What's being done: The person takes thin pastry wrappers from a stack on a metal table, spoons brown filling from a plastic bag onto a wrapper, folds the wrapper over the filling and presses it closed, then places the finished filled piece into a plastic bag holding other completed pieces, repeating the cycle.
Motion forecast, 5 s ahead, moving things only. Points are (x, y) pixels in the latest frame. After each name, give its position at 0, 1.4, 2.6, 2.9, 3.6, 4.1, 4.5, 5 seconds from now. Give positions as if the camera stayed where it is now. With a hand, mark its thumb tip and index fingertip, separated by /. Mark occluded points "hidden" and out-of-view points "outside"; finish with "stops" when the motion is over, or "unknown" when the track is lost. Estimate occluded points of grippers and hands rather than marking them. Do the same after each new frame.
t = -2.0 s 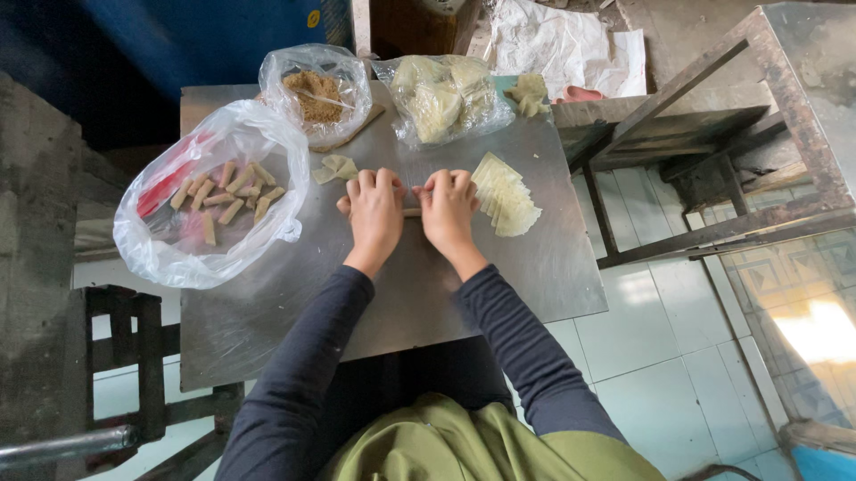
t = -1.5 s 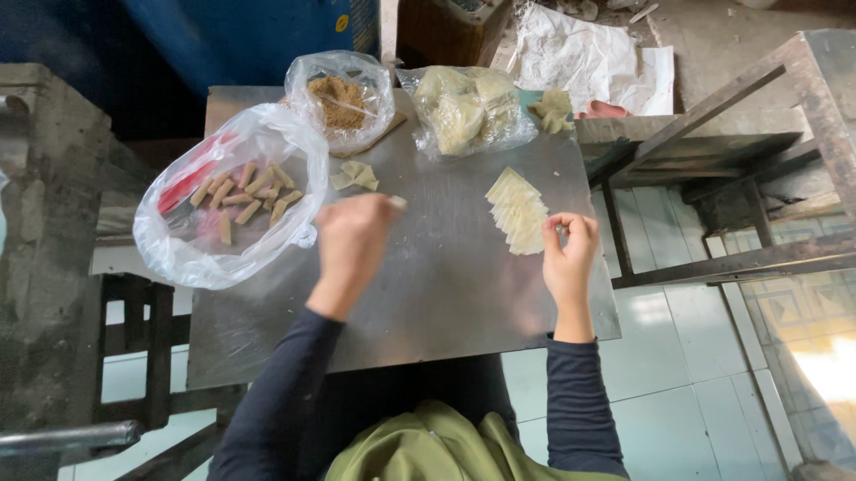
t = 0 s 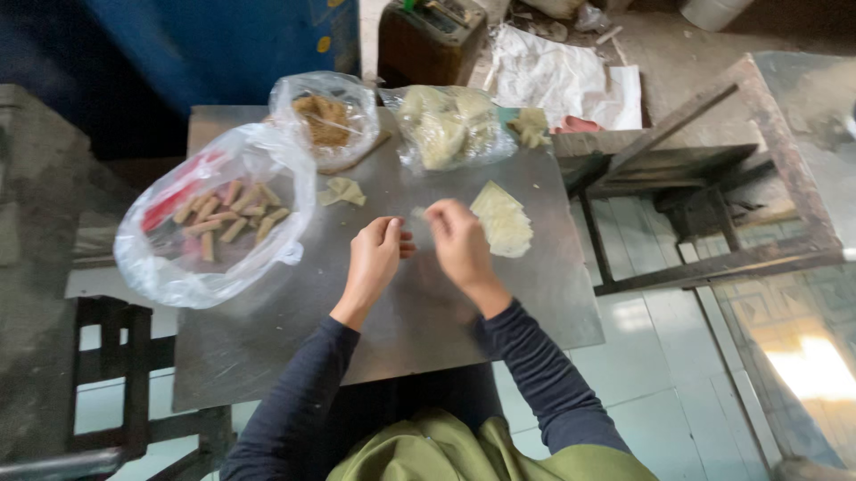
thin pastry wrapper: (420, 214) (411, 252) (409, 252) (409, 252) (410, 253) (414, 252) (411, 252) (407, 251)
small clear plastic spoon: (334, 124) (345, 117) (430, 259) (433, 263) (339, 126) stops
left hand: (399, 221)/(408, 222) (392, 251)/(384, 239) (383, 252)/(382, 238) (382, 253)/(381, 239) (384, 251)/(387, 237) (405, 255)/(399, 253) stops
right hand: (434, 215)/(434, 212) (365, 119)/(361, 117) (466, 273)/(455, 261) (479, 282)/(460, 269) (382, 147)/(389, 131) (434, 261)/(441, 251) (432, 260)/(436, 256) (417, 265)/(420, 248)

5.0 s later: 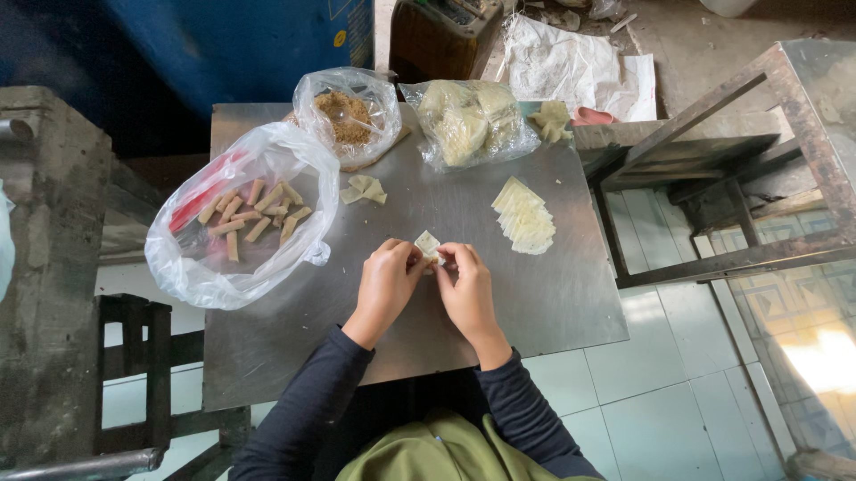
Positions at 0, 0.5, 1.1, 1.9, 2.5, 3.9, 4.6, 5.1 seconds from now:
thin pastry wrapper: (428, 251) (424, 251) (425, 252) (425, 249) (423, 242) hidden (255, 247) (255, 247)
left hand: (423, 261)/(416, 258) (417, 272)/(417, 259) (420, 258)/(412, 258) (418, 253)/(411, 249) (412, 242)/(408, 240) (261, 197)/(252, 208) (506, 247)/(498, 241) (510, 237)/(508, 235)
right hand: (438, 265)/(441, 248) (436, 271)/(428, 256) (430, 257)/(428, 252) (428, 252)/(437, 247) (430, 242)/(435, 240) (566, 258)/(542, 244) (556, 245)/(544, 243) (520, 260)/(526, 241)

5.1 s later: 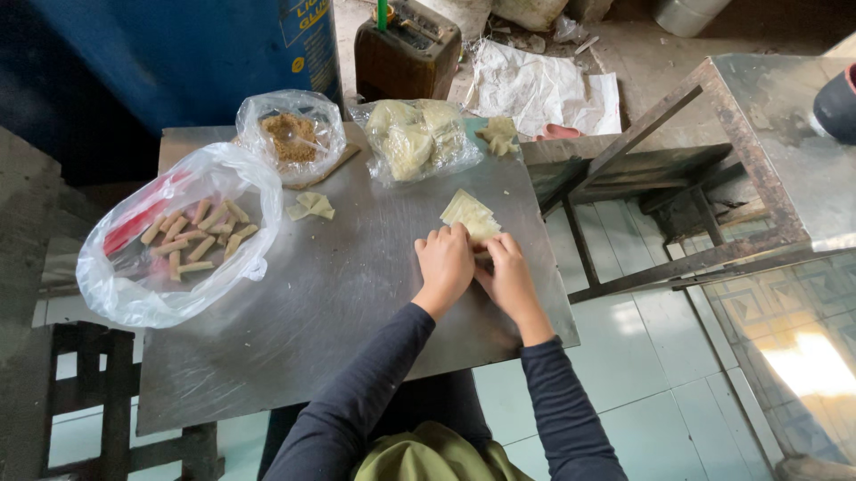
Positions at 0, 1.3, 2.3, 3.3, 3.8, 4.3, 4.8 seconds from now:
thin pastry wrapper: (480, 242) (504, 211) (367, 246) stops
small pastry wrapper scrap: hidden hidden (321, 194) (354, 199) (365, 240) stops
left hand: (464, 245)/(462, 242) (466, 257)/(475, 250) (315, 219)/(313, 204) (349, 203)/(345, 198) (330, 215)/(338, 200) (354, 242)/(353, 240) (357, 252)/(350, 252)
right hand: (474, 266)/(477, 247) (520, 193)/(520, 192) (331, 189)/(328, 185) (364, 201)/(361, 201) (376, 244)/(365, 245) (382, 236)/(375, 234) (390, 238)/(389, 232)

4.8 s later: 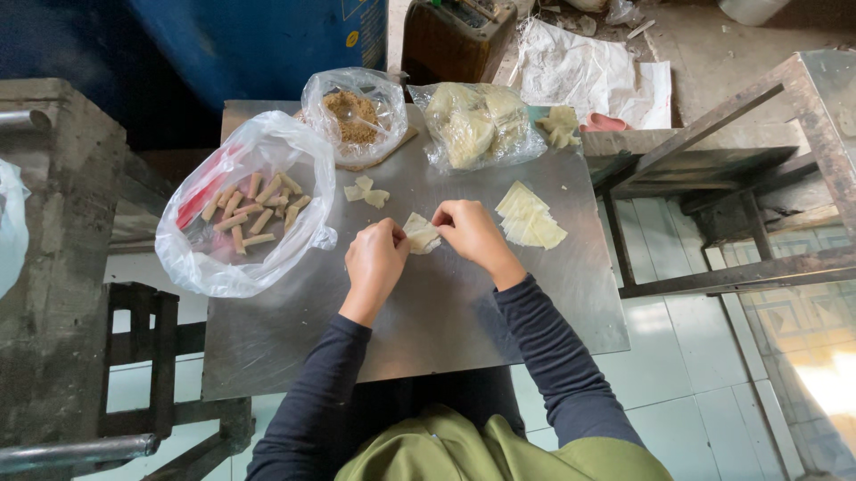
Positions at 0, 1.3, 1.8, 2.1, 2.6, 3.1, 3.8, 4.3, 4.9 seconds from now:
small clear plastic spoon: (364, 122) (372, 123) (368, 120) (366, 119) (351, 109) (359, 111) (363, 101) (392, 111) (440, 231)
right hand: (438, 227)/(438, 221) (383, 132)/(387, 122) (382, 126)/(389, 117) (385, 123)/(387, 118) (375, 126)/(373, 113) (372, 117)/(374, 115) (375, 91)/(370, 95) (433, 108)/(421, 109) (471, 224)/(461, 225)

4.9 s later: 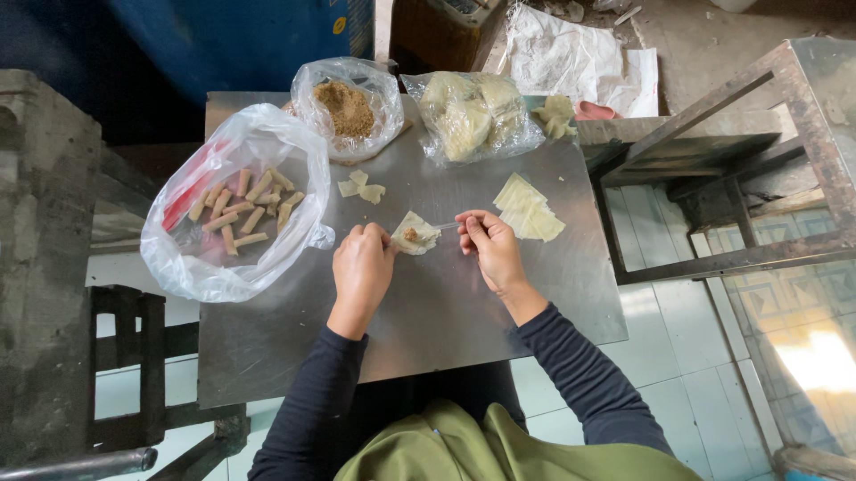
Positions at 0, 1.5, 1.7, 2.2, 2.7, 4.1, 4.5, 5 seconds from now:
left hand: (395, 247)/(383, 242) (396, 242)/(381, 240) (393, 242)/(378, 240) (398, 241)/(393, 234) (408, 236)/(403, 229) stops
right hand: (469, 219)/(458, 220) (440, 223)/(443, 214) (435, 237)/(442, 228) (432, 235)/(439, 225) (438, 230)/(444, 223) (440, 226)/(444, 220) (438, 227)/(449, 225) (434, 226)/(440, 221)

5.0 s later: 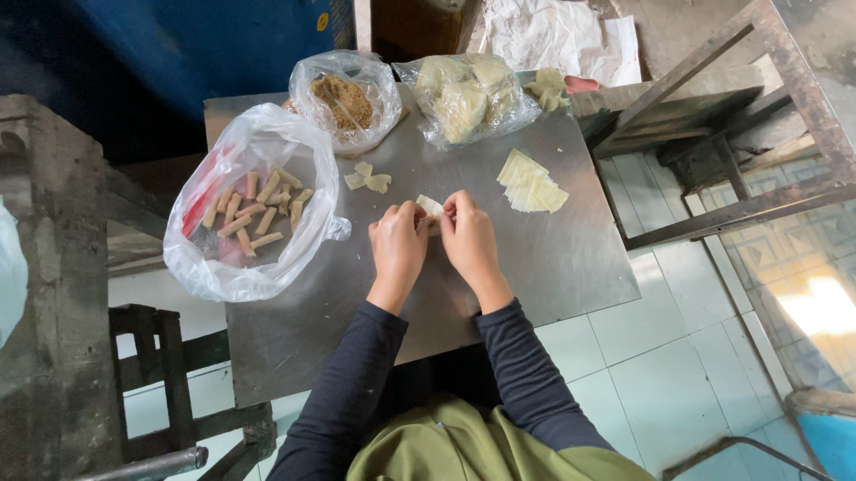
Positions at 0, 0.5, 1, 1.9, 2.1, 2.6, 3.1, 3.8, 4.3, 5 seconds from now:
left hand: (424, 220)/(419, 217) (426, 223)/(419, 219) (419, 232)/(421, 227) (414, 230)/(416, 229) (414, 229)/(418, 228) (418, 216)/(412, 213) (416, 213)/(412, 211) (418, 230)/(410, 225) (425, 214)/(419, 209) (509, 225)/(511, 212)
right hand: (444, 212)/(449, 207) (438, 221)/(442, 208) (439, 232)/(429, 219) (434, 222)/(436, 214) (430, 218)/(434, 212) (427, 216)/(431, 209) (428, 209)/(430, 205) (430, 223)/(435, 216) (468, 178)/(476, 176) (547, 210)/(549, 205)

